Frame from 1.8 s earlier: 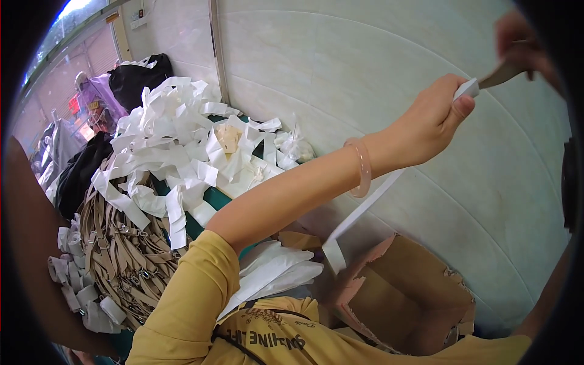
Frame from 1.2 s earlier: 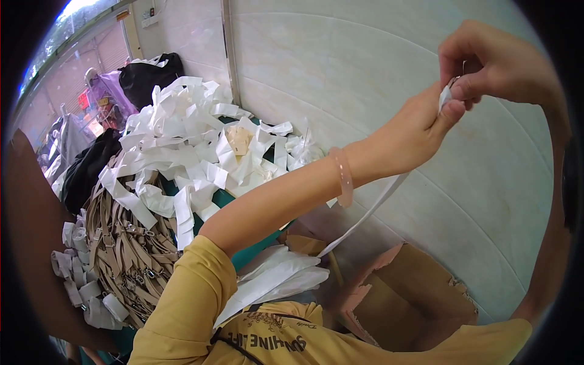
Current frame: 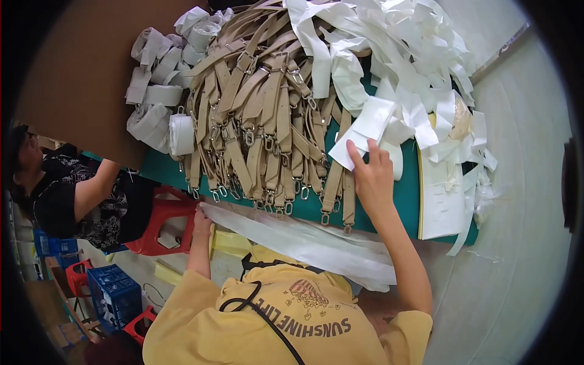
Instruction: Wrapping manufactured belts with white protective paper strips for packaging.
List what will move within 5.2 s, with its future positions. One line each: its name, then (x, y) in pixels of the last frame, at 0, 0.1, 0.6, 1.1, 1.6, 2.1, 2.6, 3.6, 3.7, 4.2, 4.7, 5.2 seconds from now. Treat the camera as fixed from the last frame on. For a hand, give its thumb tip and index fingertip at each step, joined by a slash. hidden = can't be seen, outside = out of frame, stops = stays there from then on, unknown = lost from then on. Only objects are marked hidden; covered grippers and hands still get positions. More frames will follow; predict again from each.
long white paper sleeve: (297, 239) (301, 238) (355, 254) stops
tan strap with metal clasps: (348, 187) (348, 187) (348, 187) (337, 206) (331, 219) (376, 181) (345, 139) (340, 182) (349, 175) (432, 265) (428, 285) (431, 275)
long white paper sleeve: (367, 128) (376, 129) (386, 134) (373, 125) (371, 131) (383, 129) (399, 81) (340, 42) (320, 35) (386, 111) stops
left hand: (207, 205)/(210, 205) (209, 202)/(212, 206) (350, 167)/(381, 158) (446, 188)/(445, 180) (359, 204)/(369, 185) (384, 121)/(379, 119) (406, 38)/(402, 38) outside outside (422, 180)/(423, 175) (442, 173)/(435, 165) (424, 186)/(427, 168)
right hand: (367, 171)/(360, 152) (367, 166)/(358, 149) (379, 182)/(376, 172) (347, 220)/(358, 220) (336, 233)/(345, 240) (396, 223)/(398, 218) (333, 148)/(350, 160) (352, 147)/(334, 146) (369, 131)/(349, 130) (426, 310)/(413, 282) (418, 329)/(415, 307) (436, 316)/(424, 285)

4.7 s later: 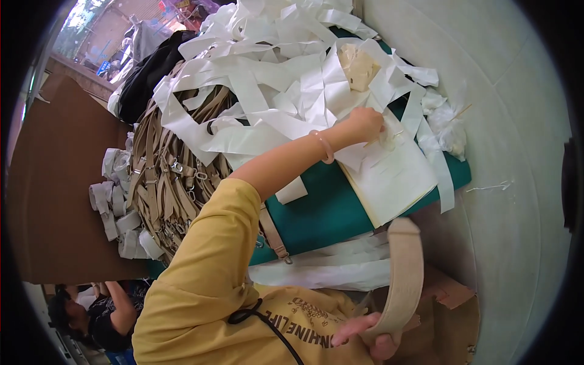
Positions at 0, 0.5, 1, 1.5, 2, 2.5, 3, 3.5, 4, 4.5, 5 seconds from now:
tan strap with metal clasps: (405, 278) (408, 265) (409, 263) (401, 262) (401, 254) (380, 267) (379, 266) (378, 258) (383, 257) (372, 246) (369, 249)
long white paper sleeve: (251, 140) (251, 140) (266, 141) (265, 145) (261, 152) (276, 155) (286, 165) (288, 171) (290, 172) (292, 180) (291, 189)
left hand: (384, 133)/(372, 130) (361, 165)/(353, 146) (360, 168)/(341, 153) (354, 163)/(339, 155) (325, 182)/(320, 178) (334, 214)/(342, 205) (346, 217)/(341, 216) (353, 221)/(351, 216) (353, 227)/(352, 223) (356, 244)/(351, 231) (361, 251)/(348, 233)
right hand: (387, 344)/(365, 324) (416, 320)/(375, 293) (413, 302)/(386, 267) (407, 298)/(377, 264) (398, 280)/(381, 261) (381, 274)/(373, 255) (380, 275)/(368, 271) (379, 264)/(369, 252) (384, 256)/(379, 241) (366, 246)/(355, 248) (369, 252)/(355, 250)

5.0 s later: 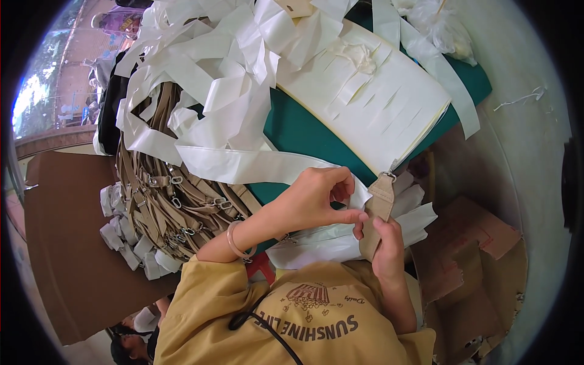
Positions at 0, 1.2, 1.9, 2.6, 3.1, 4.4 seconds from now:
tan strap with metal clasps: (377, 210) (375, 210) (386, 233) (403, 234) (391, 247) (303, 274)
long white paper sleeve: (255, 165) (259, 167) (256, 168) (257, 173) (262, 173) (156, 183)
left hand: (364, 217)/(343, 197) (363, 212)/(347, 194) (357, 193)/(351, 191) (374, 189)/(368, 188) (372, 202)/(367, 200) (208, 211)/(207, 167)
right hand: (376, 215)/(360, 214) (385, 209)/(358, 210) (380, 237)/(375, 223) (400, 242)/(404, 243) (394, 260)/(393, 243) (309, 283)/(367, 147)

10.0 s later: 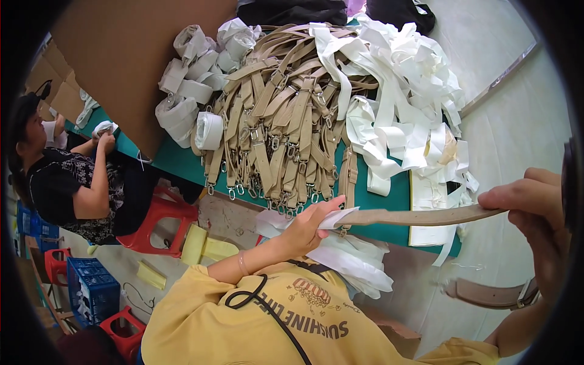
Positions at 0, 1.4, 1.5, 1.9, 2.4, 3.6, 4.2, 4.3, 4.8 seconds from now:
tan strap with metal clasps: (433, 217) (338, 214) (358, 223) (329, 221) (351, 197) (337, 220) (367, 211) (357, 209) (357, 218)
long white paper sleeve: (334, 219) (330, 217) (334, 209) (288, 215) (276, 214) (325, 228) (323, 224) (322, 226) (328, 225)
left hand: (332, 228)/(339, 197) (320, 247)/(328, 181) (318, 244)/(327, 184) (280, 236)/(289, 189) (282, 229)/(289, 182) (338, 250)/(331, 186) (333, 235)/(332, 187) (333, 235)/(334, 189) (337, 232)/(350, 192)
right hand: (492, 208)/(479, 203) (376, 227)/(348, 201) (379, 231)/(364, 196) (347, 240)/(353, 205) (402, 248)/(407, 228) (356, 230)/(350, 213) (413, 214)/(400, 201) (403, 221)/(389, 209) (380, 224)/(380, 213)

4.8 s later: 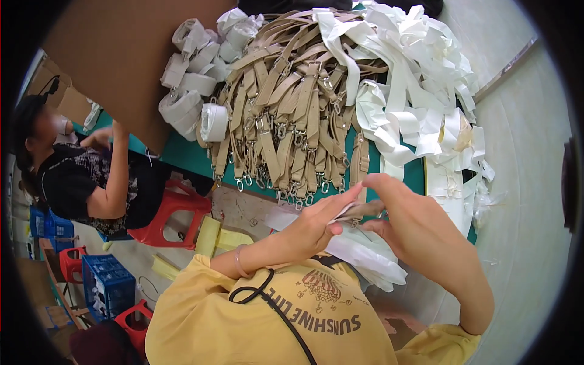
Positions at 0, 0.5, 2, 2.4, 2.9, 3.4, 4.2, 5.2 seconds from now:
tan strap with metal clasps: (363, 210) (396, 244) hidden hidden hidden hidden hidden hidden
long white paper sleeve: (339, 216) (350, 246) (375, 273) (351, 258) stops
tan strap with metal clasps: hidden hidden (335, 167) (329, 133) (461, 235) (435, 261) (454, 234) (418, 236)
long white paper sleeve: hidden hidden hidden hidden (413, 145) (413, 145) (455, 151) (439, 109)
left hand: (343, 224)/(356, 182) (382, 252)/(407, 230) (396, 257)/(398, 251) (314, 93)/(303, 88) (330, 281)/(330, 273) (447, 182)/(446, 175) (469, 154)/(461, 157) (437, 95)/(436, 101)
right hand: (387, 217)/(387, 204) (410, 247)/(417, 241) (320, 152)/(331, 149) (336, 153)/(332, 156) (506, 170)/(505, 155) (504, 288)/(514, 274) (494, 276)/(493, 268) (445, 216)/(442, 199)

